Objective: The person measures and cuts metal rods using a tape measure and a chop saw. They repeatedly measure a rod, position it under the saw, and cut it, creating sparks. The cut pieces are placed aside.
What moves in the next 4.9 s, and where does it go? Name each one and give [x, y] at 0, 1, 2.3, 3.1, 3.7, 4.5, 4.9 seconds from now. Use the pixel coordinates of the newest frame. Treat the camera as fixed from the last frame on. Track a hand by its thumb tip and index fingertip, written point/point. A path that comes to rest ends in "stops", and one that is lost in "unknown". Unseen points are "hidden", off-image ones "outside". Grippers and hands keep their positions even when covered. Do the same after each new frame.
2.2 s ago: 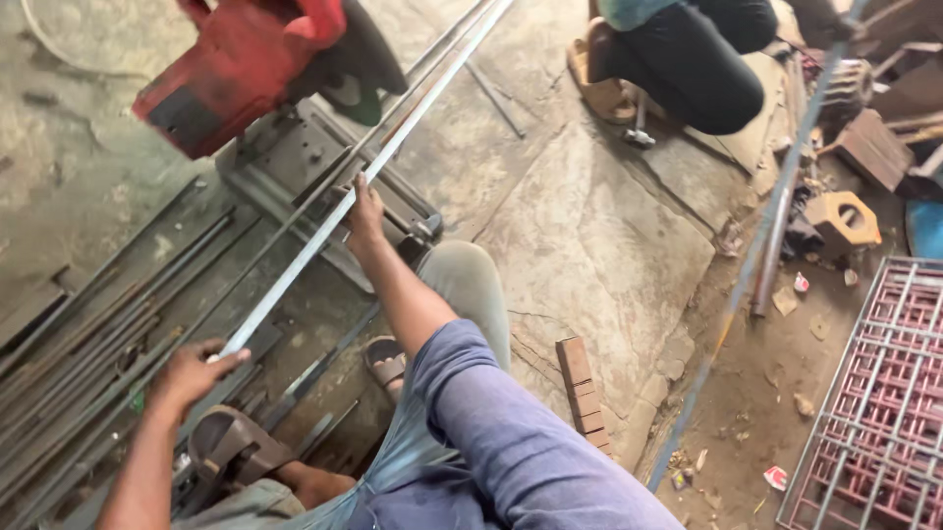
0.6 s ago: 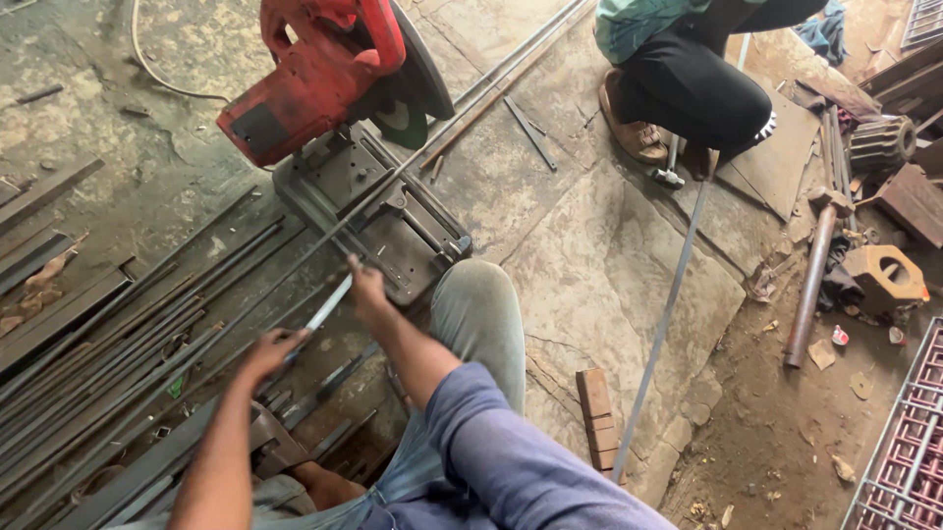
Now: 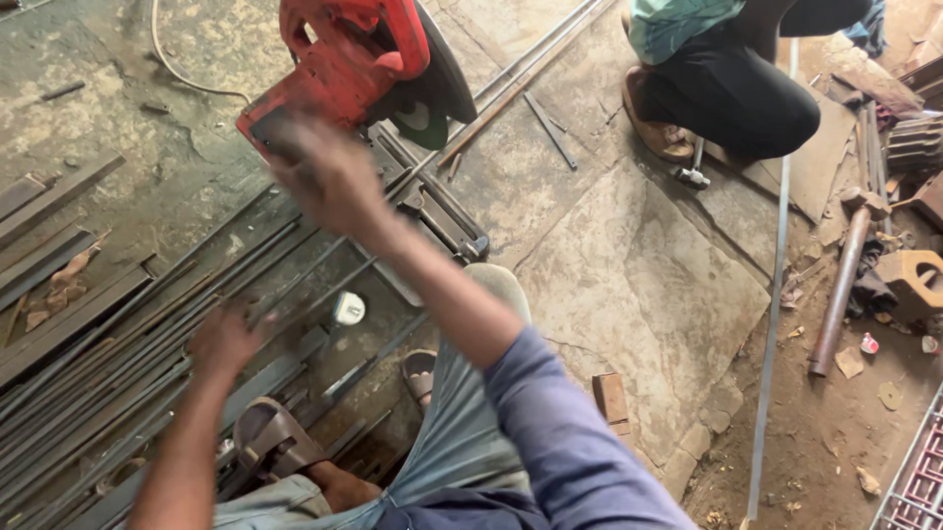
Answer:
red chop saw: [361, 96] [382, 126] [415, 179] [414, 176] [401, 152] [397, 151] [391, 149]
long thin metal rod: [280, 294] [282, 280] [291, 265] [286, 255] [275, 273] [275, 275] [266, 277]
left hand: [273, 321]/[250, 302] [275, 292]/[266, 293] [280, 275]/[278, 287] [272, 270]/[269, 275] [268, 278]/[264, 282] [270, 281]/[265, 287] [259, 285]/[253, 290]
right hand: [276, 168]/[279, 134] [408, 118]/[415, 103] [486, 186]/[491, 181] [491, 194]/[493, 184] [479, 208]/[477, 194] [474, 217]/[471, 199] [459, 215]/[457, 197]

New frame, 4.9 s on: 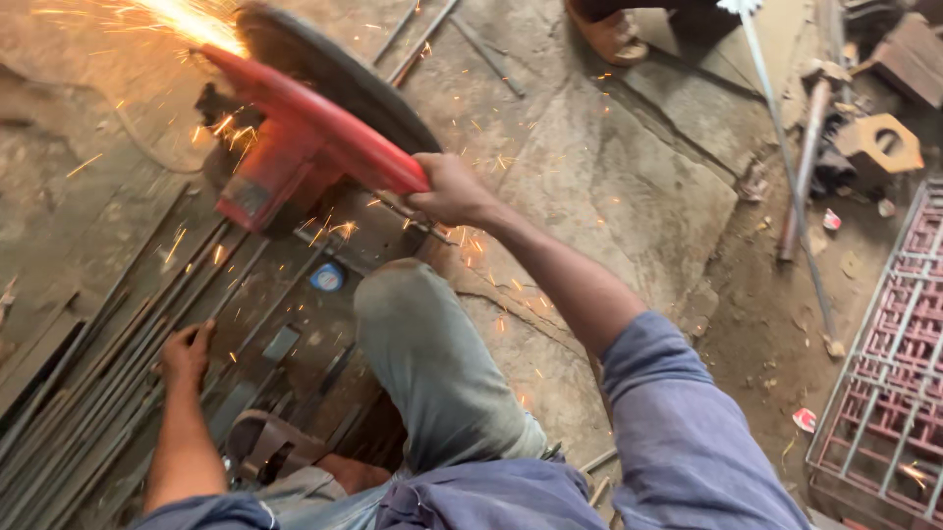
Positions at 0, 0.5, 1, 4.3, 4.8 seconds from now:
red chop saw: [309, 144] [301, 159] [295, 162] hidden hidden
long thin metal rod: [221, 305] [219, 323] [212, 324] [236, 334] [297, 249]
left hand: [216, 316]/[212, 321] [218, 326]/[208, 336] [213, 327]/[196, 337] [222, 351]/[214, 361] [296, 266]/[273, 237]
right hand: [407, 200]/[399, 179] [393, 206]/[392, 189] [398, 218]/[397, 199] unknown

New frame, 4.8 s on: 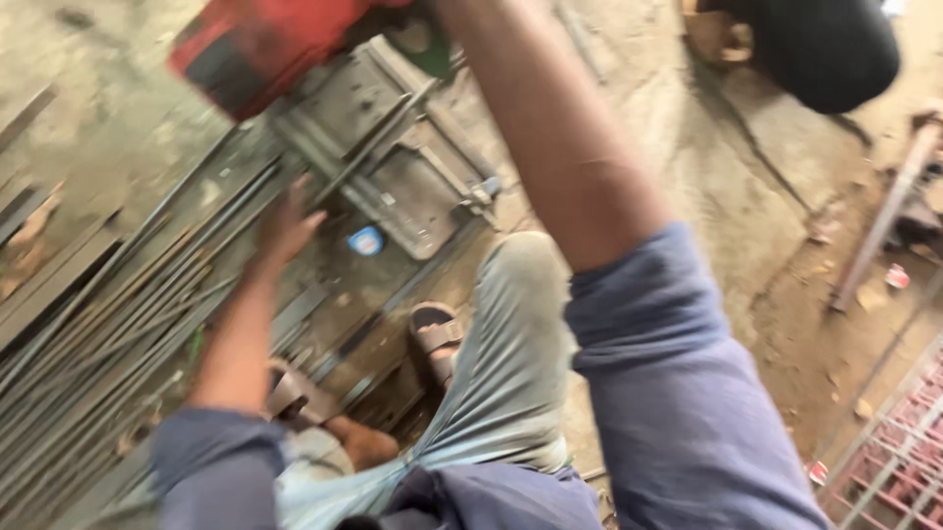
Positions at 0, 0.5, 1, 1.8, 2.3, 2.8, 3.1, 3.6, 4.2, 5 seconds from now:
blue and white tape measure: [365, 240] [365, 240] [365, 240] [365, 240] [365, 240] [365, 240] [349, 248] [352, 246] [289, 285] [248, 299]
red chop saw: hidden hidden hidden [297, 36] [317, 50] [334, 62] stops
long thin metal rod: [321, 199] [235, 284] [260, 253] [225, 281] [266, 222] [221, 285] [221, 285] [175, 335] [226, 278] [287, 224]
left hand: [320, 218]/[301, 183] [167, 414]/[150, 411] [250, 271]/[244, 260] [213, 294]/[200, 301] [262, 236]/[249, 227] [77, 317]/[57, 308] [140, 356]/[89, 342] [141, 374]/[144, 376] [205, 310]/[191, 314] [278, 296]/[239, 243]

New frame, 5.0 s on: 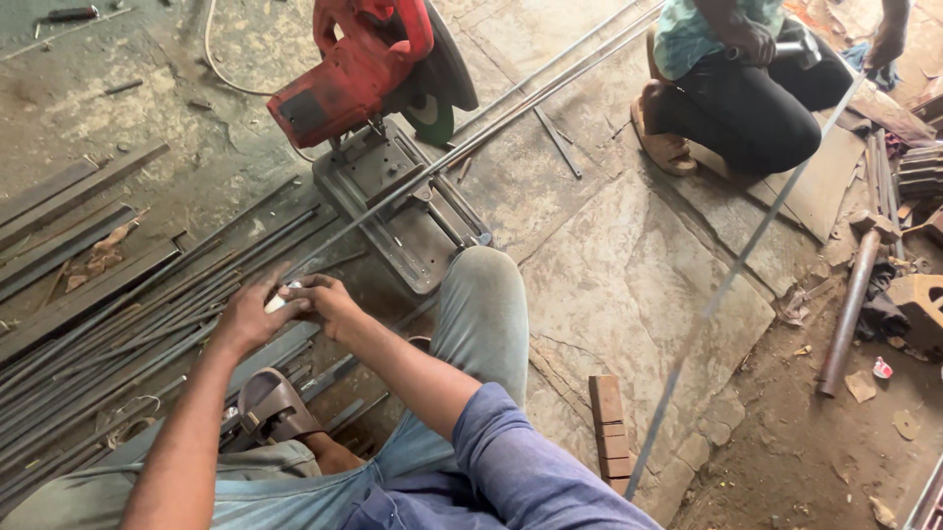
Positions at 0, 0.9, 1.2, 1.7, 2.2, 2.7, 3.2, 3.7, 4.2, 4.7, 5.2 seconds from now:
blue and white tape measure: [280, 299] [315, 274] [258, 299] [22, 454] [227, 360] [388, 256] [369, 286] [353, 262] [209, 336] stops
long thin metal rod: [317, 252] [317, 252] [317, 252] [317, 252] [317, 252] [317, 252] [317, 252] [317, 252] [236, 319] [155, 386] [161, 384]
left hand: [304, 306]/[283, 258] [345, 268]/[327, 250] [291, 299]/[274, 275] [90, 457]/[68, 436] [249, 369]/[231, 370] [411, 253]/[398, 257] [391, 274]/[378, 284] [374, 260]/[358, 261] [243, 333]/[224, 324] [241, 335]/[229, 330] [246, 334]/[227, 331]
right hand: [287, 290]/[293, 285] [359, 241]/[344, 242] [464, 169]/[450, 176] [509, 167]/[498, 172] [504, 151]/[499, 151] [507, 158]/[506, 159] [532, 145]/[530, 146] [540, 134]/[533, 133] [438, 227]/[440, 220] [394, 270]/[398, 262] [366, 236]/[369, 233]

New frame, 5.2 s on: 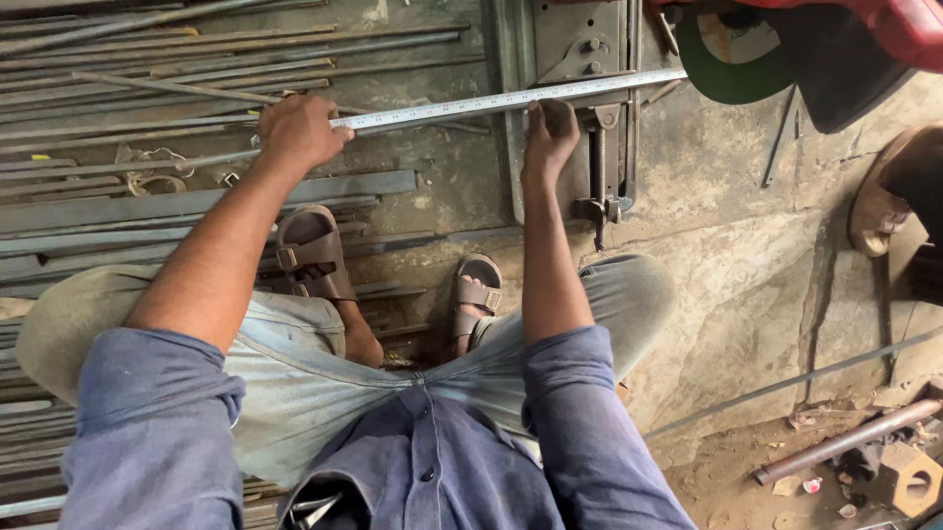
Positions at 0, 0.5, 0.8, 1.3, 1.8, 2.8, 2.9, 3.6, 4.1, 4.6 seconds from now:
blue and white tape measure: [321, 128] [319, 124] [321, 121] [326, 121] [338, 122] [406, 190] [406, 192] [404, 192] [410, 183] [472, 161]
long thin metal rod: [253, 155] [250, 152] [250, 151] [254, 155] [389, 125] [452, 102] stops
left hand: [352, 140]/[331, 120] [350, 143]/[326, 114] [349, 141]/[325, 115] [352, 144]/[327, 114] [356, 138]/[331, 108] [411, 174]/[388, 159] [410, 177]/[387, 161] [408, 184]/[385, 172] [413, 178]/[392, 166] [477, 131]/[449, 119]
right hand: [532, 109]/[537, 108] [536, 112]/[538, 104] [539, 106]/[544, 103] [542, 110]/[539, 102] [559, 138]/[569, 136] [583, 107]/[575, 103] [588, 107]/[576, 103] [595, 117]/[563, 113] [603, 115]/[566, 115] [489, 129]/[449, 140]

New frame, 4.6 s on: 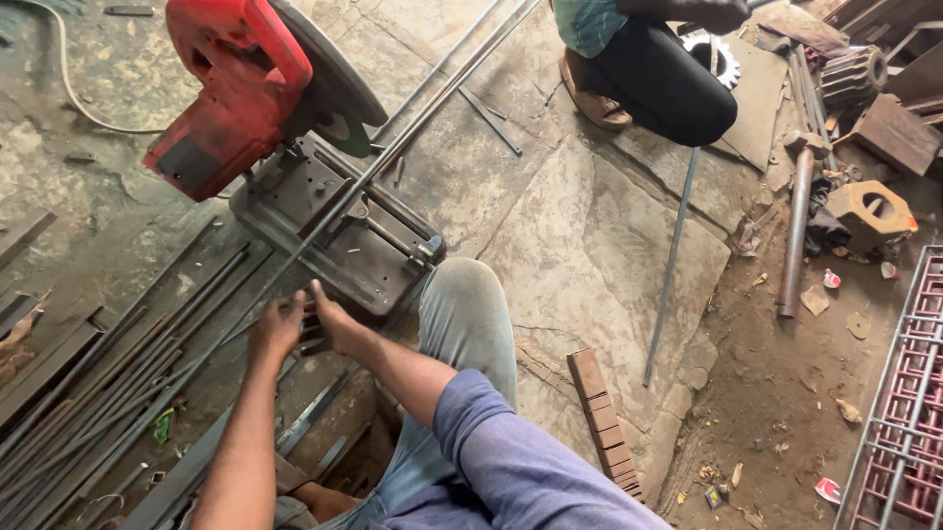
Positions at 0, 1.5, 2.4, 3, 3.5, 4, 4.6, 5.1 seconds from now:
blue and white tape measure: [299, 315] [351, 302] stops
red chop saw: [262, 115] hidden [350, 229] [337, 205] [318, 192] [310, 190] [321, 194] [344, 160]
long thin metal rod: [258, 299] [242, 285] [249, 278] [253, 278] [242, 293] [232, 306] [230, 305] [195, 387]
left hand: [303, 293]/[287, 302] [239, 293]/[231, 299] [239, 285]/[233, 301] [237, 286]/[237, 301] [230, 296]/[232, 308] [224, 304]/[224, 321] [229, 311]/[208, 319] unknown

